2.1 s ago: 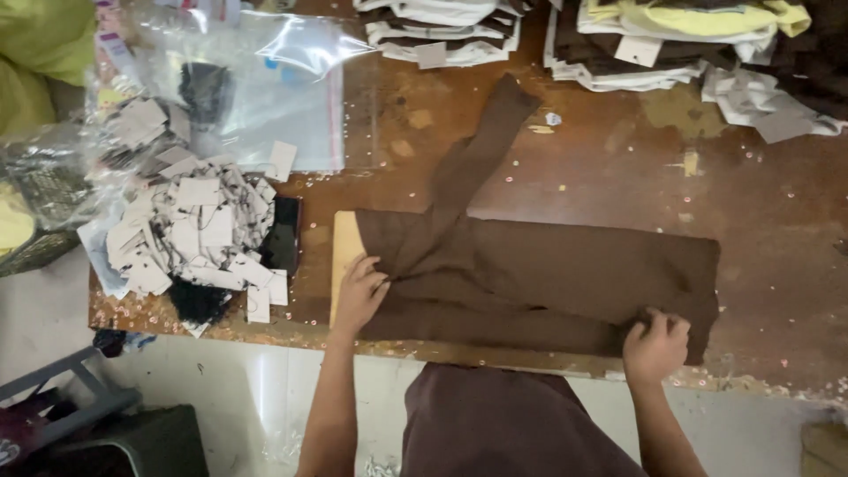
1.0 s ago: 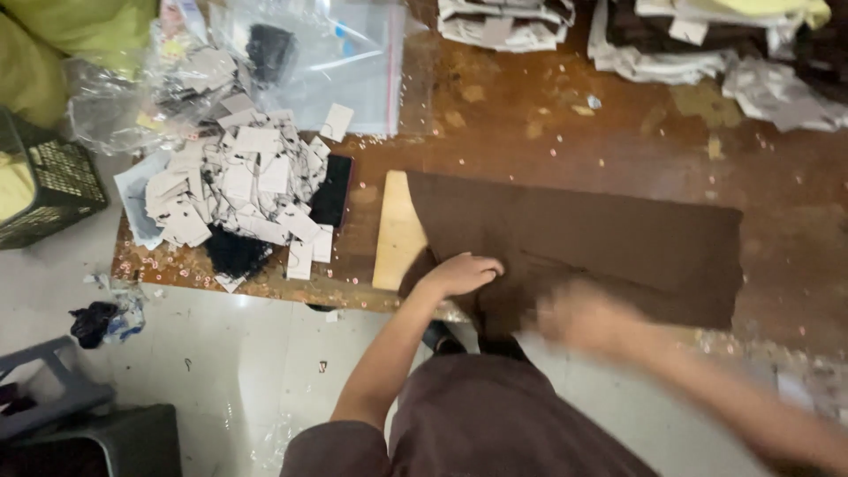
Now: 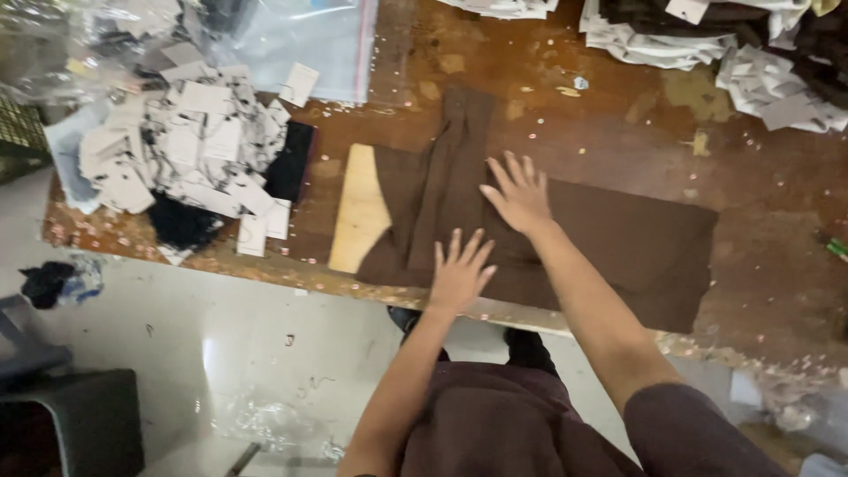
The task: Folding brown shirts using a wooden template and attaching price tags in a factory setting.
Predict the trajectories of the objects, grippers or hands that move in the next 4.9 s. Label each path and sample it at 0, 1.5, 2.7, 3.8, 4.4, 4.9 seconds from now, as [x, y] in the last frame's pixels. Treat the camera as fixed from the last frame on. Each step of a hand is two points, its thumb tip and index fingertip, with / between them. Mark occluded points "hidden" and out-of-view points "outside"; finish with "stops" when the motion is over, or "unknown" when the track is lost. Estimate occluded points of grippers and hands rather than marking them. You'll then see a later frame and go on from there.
brown long-sleeved shirt: [537, 245] [526, 243] [409, 227] [407, 241] [416, 227] [401, 224]
wooden folding board: [359, 208] [359, 208] [359, 208] [495, 267] [533, 230] [601, 144]
left hand: [495, 271]/[495, 243] [583, 299]/[573, 298] [369, 276]/[378, 277] [418, 315]/[407, 311] [431, 294]/[414, 303] [390, 283]/[382, 294]
right hand: [489, 187]/[497, 161] [662, 231]/[645, 222] [355, 197]/[340, 189] [482, 224]/[483, 221] [598, 242]/[595, 245] [561, 169]/[578, 146]

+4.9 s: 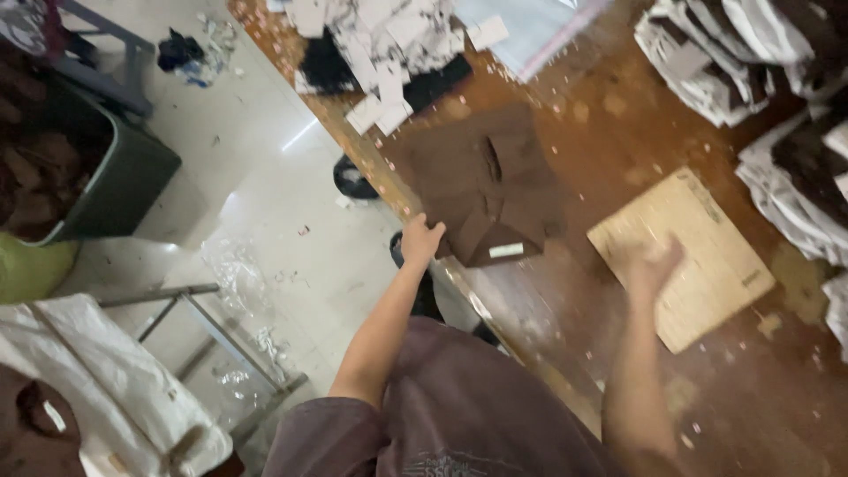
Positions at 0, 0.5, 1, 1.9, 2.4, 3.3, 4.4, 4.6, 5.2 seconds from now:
brown long-sleeved shirt: [484, 186] [461, 135] [462, 131] [483, 151] [485, 156] stops
white price tag: hidden [373, 59] [383, 51] [488, 249] [534, 287] [496, 275] [496, 257] stops
left hand: [440, 223]/[426, 227] [386, 76]/[366, 64] [388, 52]/[377, 39] [471, 235]/[477, 224] [484, 240]/[486, 230] [494, 210]/[496, 212] [495, 233]/[509, 213] stops
right hand: [638, 242]/[667, 235] [430, 153]/[461, 124] [435, 148]/[462, 120] [583, 241]/[575, 250] [493, 249]/[496, 243] [495, 243]/[500, 231] [499, 239]/[501, 232] stops

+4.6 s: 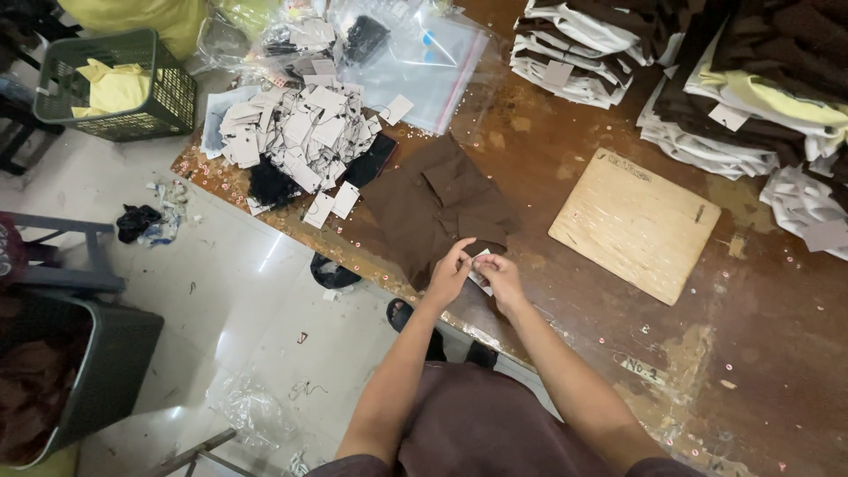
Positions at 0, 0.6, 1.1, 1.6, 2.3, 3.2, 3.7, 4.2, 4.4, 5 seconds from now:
brown long-sleeved shirt: [437, 205] [436, 203] [436, 206] [435, 205] [434, 204] [440, 207] [537, 234] outside outside outside
white price tag: [481, 281] [479, 279] [480, 281] [479, 279] [473, 273] [457, 223] [544, 259] outside outside outside
left hand: [468, 259]/[473, 238] [467, 259]/[472, 239] [466, 261]/[471, 240] [464, 261]/[469, 239] [467, 258]/[464, 236] [410, 228]/[388, 230] [530, 228]/[523, 203] outside outside [635, 176]/[637, 156]
right hand: [476, 264]/[477, 259] [474, 263]/[475, 260] [474, 262]/[475, 259] [473, 262]/[475, 260] [473, 262]/[472, 259] [468, 184]/[497, 180] [572, 220]/[577, 218] outside outside [730, 217]/[749, 211]

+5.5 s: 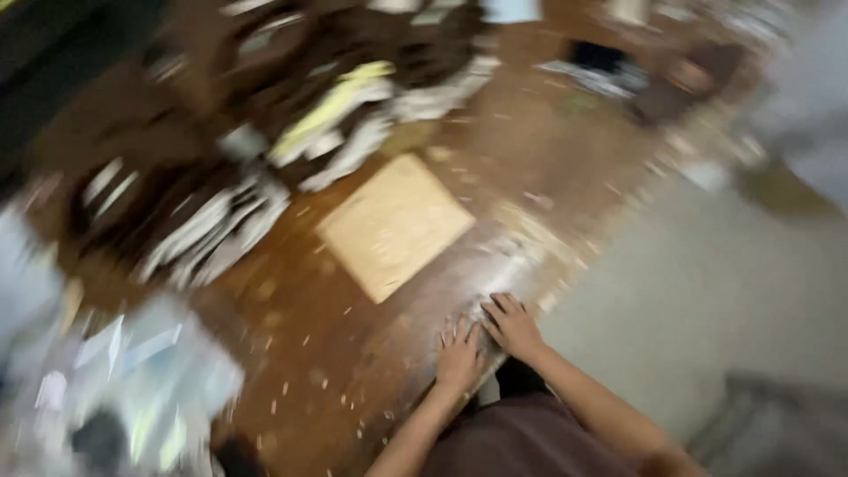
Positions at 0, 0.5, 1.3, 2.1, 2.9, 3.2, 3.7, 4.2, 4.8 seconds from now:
brown long-sleeved shirt: hidden outside outside outside [673, 444] [705, 307] [472, 233] [404, 299] [360, 307]
left hand: [485, 349]/[478, 322] outside outside outside [581, 415]/[577, 415] [574, 368]/[563, 376] [398, 433]/[398, 432] [353, 360]/[341, 344] [285, 338]/[269, 325]
right hand: [485, 321]/[483, 303] outside outside outside outside/[767, 468] outside [341, 265]/[337, 263] [451, 247]/[452, 220] [398, 224]/[402, 203]

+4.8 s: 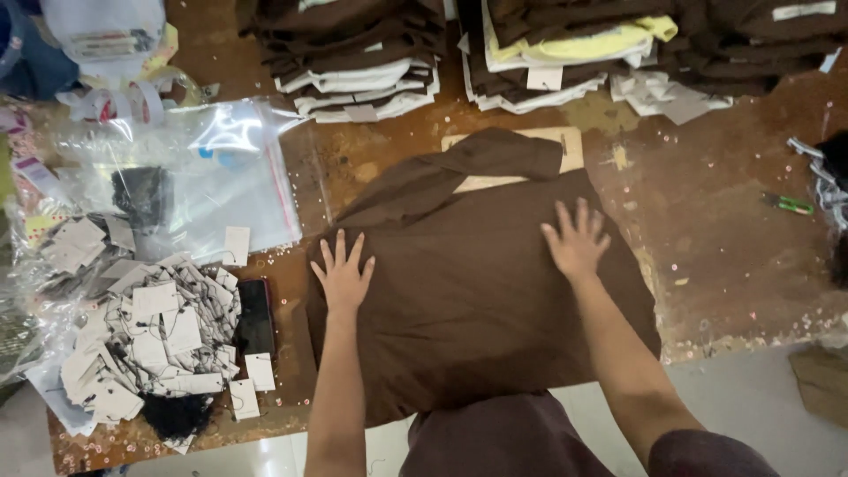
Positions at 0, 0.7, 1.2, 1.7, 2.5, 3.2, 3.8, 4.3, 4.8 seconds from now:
wooden folding board: [510, 170] [510, 170] [778, 191] [562, 262] [488, 281] [390, 304] [356, 287] stops
brown long-sleeved shirt: [477, 291] [503, 243] [510, 309] [510, 309] [510, 309] [510, 309] [510, 309] [536, 386] [537, 325]
left hand: [372, 258]/[363, 235] [473, 236]/[467, 214] [463, 260]/[459, 235] [405, 361]/[386, 339] [345, 406]/[346, 388] [330, 392]/[315, 372] [330, 435]/[316, 427] outside [354, 379]/[324, 358]
right hand: [547, 225]/[562, 206] [573, 183]/[592, 178] [828, 219]/[839, 222] [641, 292]/[642, 296] [549, 336]/[551, 333] [474, 469]/[477, 463] [541, 389]/[534, 386] [605, 454]/[592, 444] [584, 381]/[628, 367]

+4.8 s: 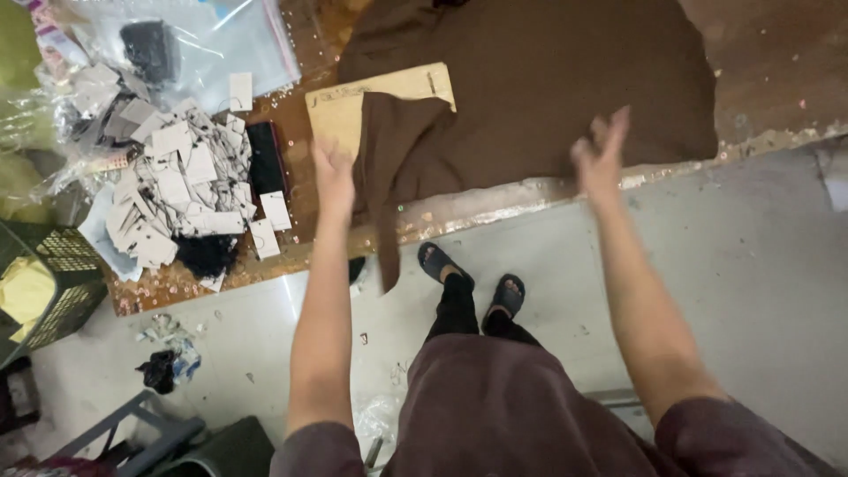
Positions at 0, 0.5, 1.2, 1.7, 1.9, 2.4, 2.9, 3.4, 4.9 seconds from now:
brown long-sleeved shirt: [530, 93] [498, 71] [500, 42] [520, 4] [519, 13] [504, 60] [492, 92] [474, 66] [518, 110]
left hand: [344, 156]/[314, 140] [411, 236]/[400, 235] [391, 159]/[384, 144] [375, 7]/outside outside [390, 117]/[383, 117] [392, 128]/[382, 129] [400, 113]/[407, 116] [638, 143]/[625, 113]
right hand: [583, 145]/[630, 116] [498, 202]/[508, 173] [579, 52]/[564, 34] outside outside [638, 109]/[640, 91] outside [486, 113]/[473, 109] [691, 37]/[706, 7]

